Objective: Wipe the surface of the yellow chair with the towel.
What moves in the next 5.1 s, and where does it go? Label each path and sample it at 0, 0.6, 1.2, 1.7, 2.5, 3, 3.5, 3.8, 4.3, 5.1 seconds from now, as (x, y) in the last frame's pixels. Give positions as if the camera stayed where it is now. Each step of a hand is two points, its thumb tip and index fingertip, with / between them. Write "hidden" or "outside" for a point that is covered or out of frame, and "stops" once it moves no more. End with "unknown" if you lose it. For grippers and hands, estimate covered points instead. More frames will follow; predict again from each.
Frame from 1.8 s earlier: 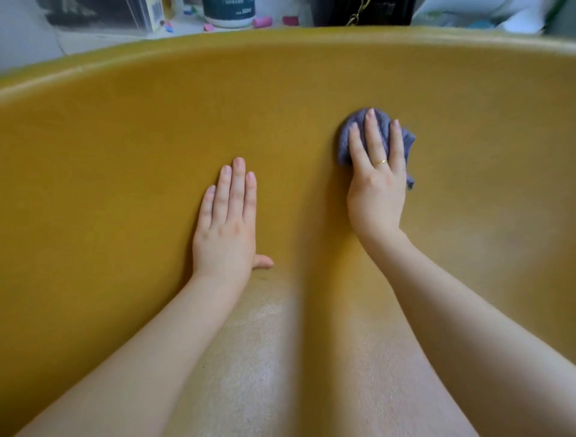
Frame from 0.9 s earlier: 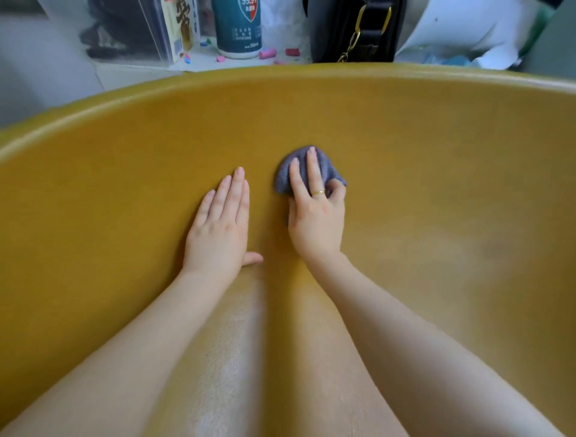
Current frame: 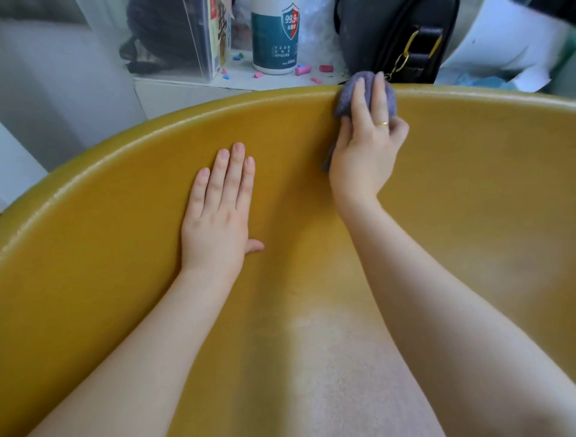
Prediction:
small gray-purple towel: (364, 106) (440, 132) (443, 143) (403, 194) (451, 160) (414, 172) (483, 165) (517, 152) (496, 199) outside
left hand: (261, 242)/(238, 151) (311, 230)/(319, 147) (323, 231)/(324, 149) (346, 220)/(357, 136) (348, 221)/(362, 140) (351, 220)/(365, 139) (374, 224)/(400, 144) (390, 224)/(407, 141) (435, 239)/(462, 153) (448, 232)/(504, 168)
right hand: (354, 114)/(358, 83) (430, 145)/(434, 110) (446, 158)/(424, 128) (393, 203)/(381, 176) (440, 179)/(432, 147) (408, 188)/(397, 156) (460, 170)/(467, 143) (494, 177)/(497, 138) (478, 209)/(466, 186) outside

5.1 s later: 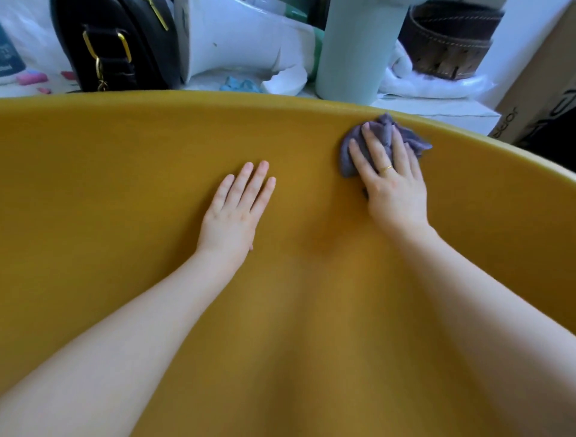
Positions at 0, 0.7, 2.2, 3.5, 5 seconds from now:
small gray-purple towel: (382, 148) (414, 154) (276, 266) (250, 309) (461, 214)
left hand: (256, 236)/(270, 168) (262, 243)/(271, 170) (140, 372)/(108, 279) (220, 371)/(193, 283) (336, 243)/(372, 201)
right hand: (373, 172)/(356, 140) (405, 171)/(389, 145) (246, 286)/(265, 251) (242, 334)/(225, 312) (477, 231)/(447, 224)

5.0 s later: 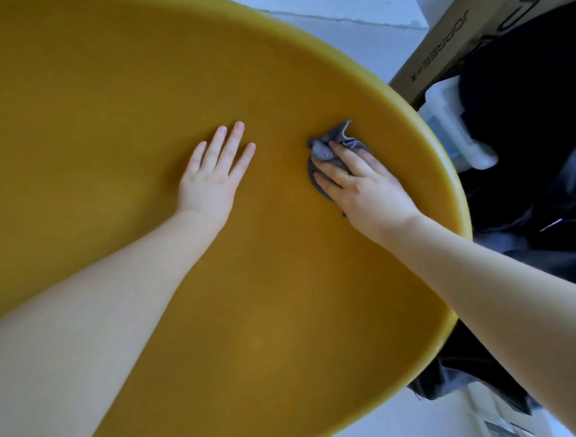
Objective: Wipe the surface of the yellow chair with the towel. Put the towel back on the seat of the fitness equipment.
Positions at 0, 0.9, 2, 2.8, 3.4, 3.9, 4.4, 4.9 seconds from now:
small gray-purple towel: (336, 162) outside hidden hidden hidden hidden hidden hidden
left hand: (213, 180)/(251, 135) (9, 400)/(29, 333) unknown
right hand: (341, 185)/(325, 170) outside unknown

